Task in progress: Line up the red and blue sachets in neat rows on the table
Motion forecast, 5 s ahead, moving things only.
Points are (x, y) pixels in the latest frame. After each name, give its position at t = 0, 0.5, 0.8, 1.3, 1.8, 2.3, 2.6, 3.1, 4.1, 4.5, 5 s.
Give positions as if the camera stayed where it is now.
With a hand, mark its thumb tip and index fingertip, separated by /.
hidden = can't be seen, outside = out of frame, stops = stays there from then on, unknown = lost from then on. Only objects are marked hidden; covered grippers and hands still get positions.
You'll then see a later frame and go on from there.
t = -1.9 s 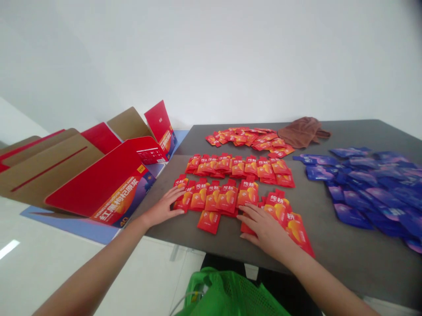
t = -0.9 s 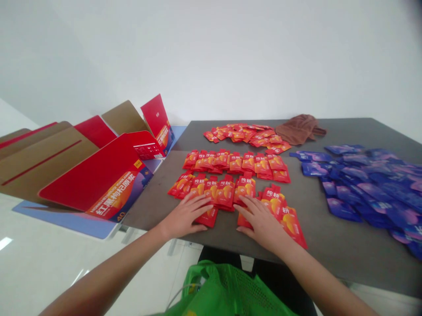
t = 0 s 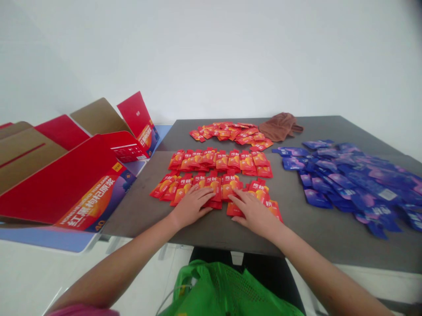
red sachet: (272, 212) (273, 210) (272, 211) (272, 214) (272, 214) (272, 215) (275, 213) (275, 213) (273, 200) (272, 197) (272, 197)
left hand: (212, 209)/(216, 196) (219, 214)/(221, 189) (223, 209)/(226, 187) (229, 205)/(236, 196) (227, 205)/(233, 195) (226, 208)/(227, 190) (224, 211)/(227, 195) (218, 207)/(220, 191) (261, 207)/(265, 196) (253, 210)/(257, 193) (166, 192)/(158, 188)
right hand: (234, 217)/(228, 198) (237, 215)/(235, 193) (242, 210)/(239, 191) (245, 209)/(241, 192) (252, 212)/(245, 197) (251, 214)/(244, 192) (234, 211)/(227, 196) (229, 204)/(224, 193) (269, 212)/(267, 193) (270, 211)/(270, 192) (277, 220)/(275, 209)

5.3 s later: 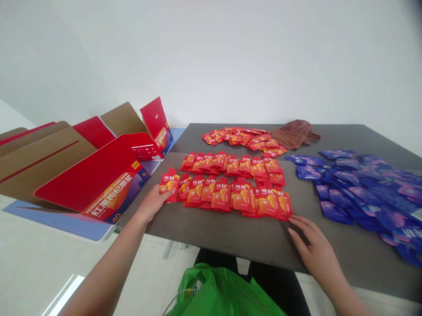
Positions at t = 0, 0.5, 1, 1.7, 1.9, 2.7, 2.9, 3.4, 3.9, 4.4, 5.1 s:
red sachet: (169, 187) (182, 185) (171, 189) (170, 190) (170, 190) (170, 190) (170, 190) (171, 191) (172, 189) (178, 188) (174, 189)
left hand: (177, 190)/(173, 191) (186, 191)/(180, 190) (173, 190)/(164, 182) (193, 205)/(197, 196) (192, 202)/(196, 194) (201, 207)/(200, 192) (201, 207)/(197, 190) (194, 204)/(190, 192) (176, 190)/(166, 182) (185, 186)/(181, 174) (209, 208)/(209, 200)

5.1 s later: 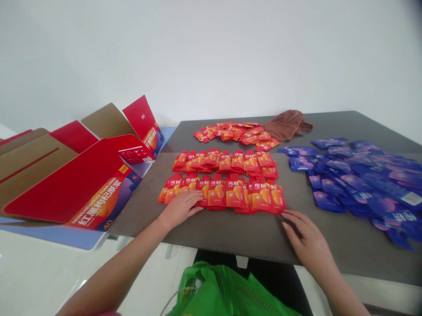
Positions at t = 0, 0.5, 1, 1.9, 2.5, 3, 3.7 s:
left hand: (202, 208)/(203, 200) (211, 211)/(220, 200) (246, 215)/(250, 203) (188, 195)/(190, 183) (173, 211)/(177, 202) stops
right hand: (285, 225)/(281, 216) (268, 223)/(263, 206) (270, 221)/(264, 207) (251, 189)/(246, 174) (209, 154)/(210, 151) (205, 154)/(207, 151) (191, 158)/(191, 152)

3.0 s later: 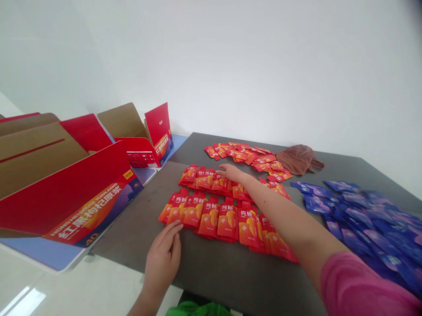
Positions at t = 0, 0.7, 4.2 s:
left hand: (177, 236)/(182, 227) (177, 236)/(182, 229) (226, 138)/(226, 141)
right hand: (215, 172)/(217, 168) (201, 174)/(201, 166) unknown

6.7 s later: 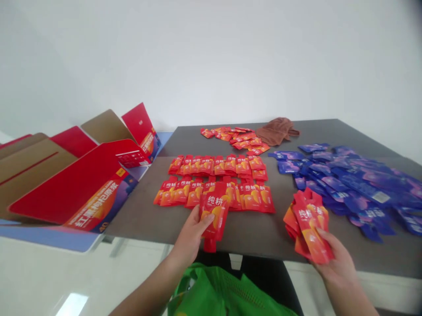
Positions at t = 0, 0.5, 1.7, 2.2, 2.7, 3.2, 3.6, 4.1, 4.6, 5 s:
bunch of red sachets: (309, 226) (264, 237) (274, 236) (275, 236) (274, 238) (241, 237) (248, 236) (243, 229) (244, 228) (252, 224)
red sachet: (215, 211) (230, 217) (165, 186) (168, 188) (167, 193) stops
red sachet: hidden hidden hidden hidden hidden (215, 233) (181, 189) stops
red sachet: hidden hidden hidden hidden hidden hidden hidden hidden (234, 229) (197, 190)
left hand: (216, 214)/(212, 205) (237, 215)/(232, 206) (168, 188)/(168, 194) (167, 188)/(172, 177) (162, 205)/(169, 192) (220, 228)/(216, 237) (183, 187)/(180, 196) (202, 205)/(202, 209) (234, 221)/(223, 230) (196, 179)/(196, 183)
right hand: (311, 230)/(309, 226) (269, 235)/(264, 228) (280, 240)/(278, 237) (282, 238)/(278, 236) (280, 240)/(276, 238) (246, 237)/(240, 230) (253, 234)/(248, 231) (250, 229)/(247, 222) (245, 224)/(243, 214) (258, 217)/(252, 212)

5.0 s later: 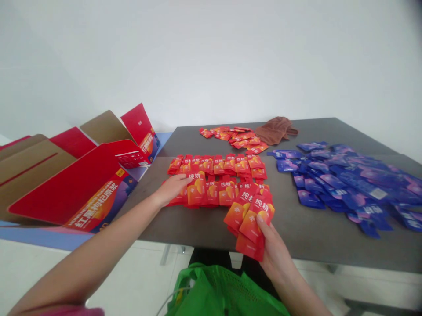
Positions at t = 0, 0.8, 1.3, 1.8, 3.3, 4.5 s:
bunch of red sachets: (252, 221) (252, 226) (257, 223) (255, 228) (295, 204) (260, 195)
red sachet: hidden (234, 208) (211, 192) stops
red sachet: hidden hidden hidden (238, 219) (228, 188) (228, 188)
left hand: (195, 178)/(196, 182) (228, 208)/(216, 218) (204, 192)/(197, 197) (237, 217)/(229, 228) (243, 196)/(238, 203) (247, 215)/(255, 207)
right hand: (258, 214)/(252, 209) (255, 215)/(249, 209) (261, 215)/(256, 211) (259, 218)/(250, 214) (290, 199)/(288, 195) (264, 193)/(265, 186)

